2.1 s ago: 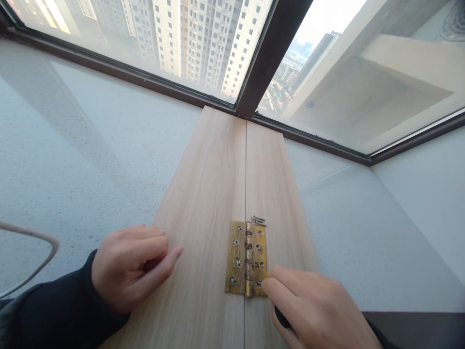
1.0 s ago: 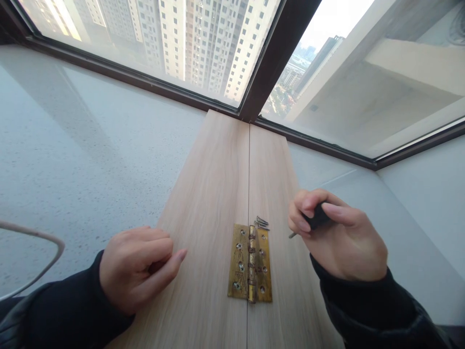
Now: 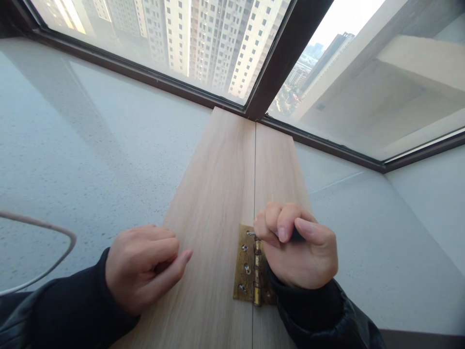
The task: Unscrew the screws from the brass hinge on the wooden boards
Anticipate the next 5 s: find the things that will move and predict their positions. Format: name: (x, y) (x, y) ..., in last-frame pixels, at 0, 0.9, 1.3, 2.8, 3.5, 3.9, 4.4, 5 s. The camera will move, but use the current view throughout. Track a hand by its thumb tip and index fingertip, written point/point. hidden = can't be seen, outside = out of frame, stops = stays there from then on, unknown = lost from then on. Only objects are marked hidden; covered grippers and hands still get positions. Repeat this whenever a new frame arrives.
black-handled screwdriver: (289, 234) (272, 231) (268, 240) (271, 235) (272, 236) (281, 234) (268, 235) (270, 228)
right hand: (300, 222)/(288, 246) (291, 225)/(267, 228) (285, 238)/(275, 235) (284, 232)/(271, 226) (291, 241)/(283, 224) (305, 218)/(280, 229) (293, 229)/(268, 223) (294, 222)/(267, 212)

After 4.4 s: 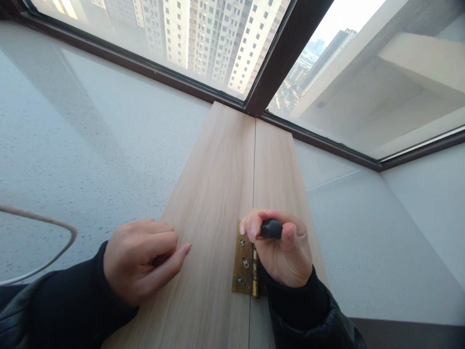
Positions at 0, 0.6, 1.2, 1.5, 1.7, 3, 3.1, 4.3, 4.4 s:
black-handled screwdriver: (268, 229) (270, 222) (266, 224) (282, 226) (270, 227) (273, 224) (276, 226) (277, 233) (283, 231)
right hand: (293, 224)/(268, 218) (294, 216)/(267, 207) (287, 215)/(269, 210) (317, 215)/(278, 223) (302, 224)/(277, 220) (306, 224)/(284, 218) (304, 215)/(278, 217) (305, 207)/(271, 221) (316, 211)/(276, 225)

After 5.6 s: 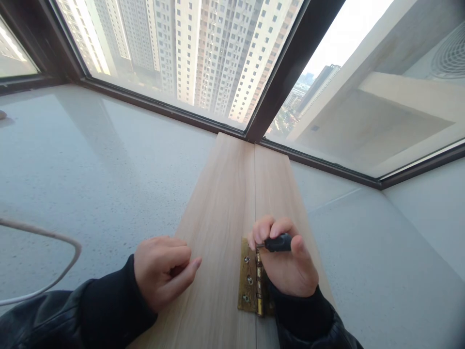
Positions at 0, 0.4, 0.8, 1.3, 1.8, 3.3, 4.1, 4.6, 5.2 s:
black-handled screwdriver: (275, 243) (280, 241) (280, 242) (274, 237) (279, 239) (298, 241) (262, 260) (293, 229) (302, 216)
silver screw: hidden hidden hidden hidden hidden (249, 237) (250, 246) (256, 236) (261, 225)
right hand: (304, 235)/(278, 239) (311, 231)/(278, 239) (309, 227)/(271, 240) (296, 229)/(272, 230) (298, 227)/(278, 233) (352, 227)/(296, 246) (258, 250)/(258, 258) (285, 228)/(283, 234) (298, 205)/(287, 208)

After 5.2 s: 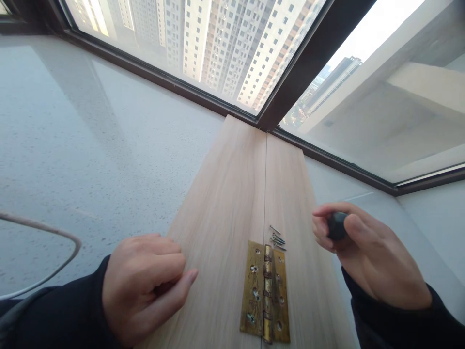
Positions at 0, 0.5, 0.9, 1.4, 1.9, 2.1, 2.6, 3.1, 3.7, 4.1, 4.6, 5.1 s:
black-handled screwdriver: (335, 227) (309, 273) (288, 270) (295, 276) (299, 273) (309, 285) (302, 284) (296, 278) (301, 293) (292, 279) (300, 280) (299, 292)
right hand: (331, 212)/(311, 213) (330, 249)/(307, 277) (308, 278)/(289, 253) (320, 295)/(291, 261) (305, 255)/(296, 266) (311, 256)/(311, 287) (313, 259)/(293, 279) (313, 262)/(288, 274) (306, 271)/(304, 309) (299, 263)/(280, 258) (301, 237)/(295, 285) (304, 247)/(299, 303)

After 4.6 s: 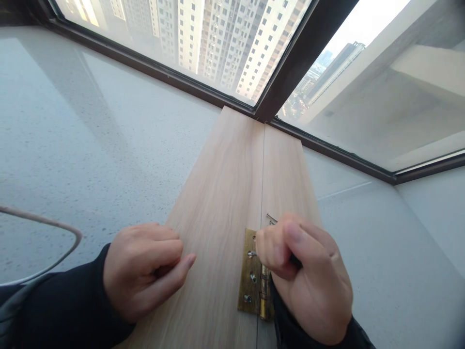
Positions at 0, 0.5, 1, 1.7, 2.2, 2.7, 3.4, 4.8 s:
black-handled screwdriver: (291, 260) (289, 270) (282, 261) (278, 251) (291, 259) (290, 256) (294, 273) (283, 257)
right hand: (292, 220)/(287, 266) (294, 228)/(290, 281) (270, 224)/(265, 258) (267, 206)/(269, 252) (300, 233)/(292, 241) (294, 222)/(291, 260) (299, 243)/(321, 292) (275, 269)/(292, 269)

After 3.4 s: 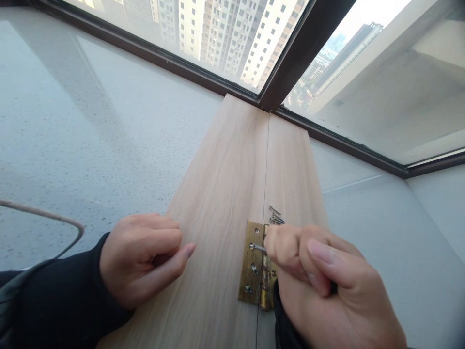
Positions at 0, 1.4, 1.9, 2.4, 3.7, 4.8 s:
black-handled screwdriver: (299, 266) (287, 249) (289, 249) hidden (300, 253) (292, 246)
right hand: (306, 235)/(328, 286) (279, 262)/(296, 261) (284, 257)/(325, 282) unknown

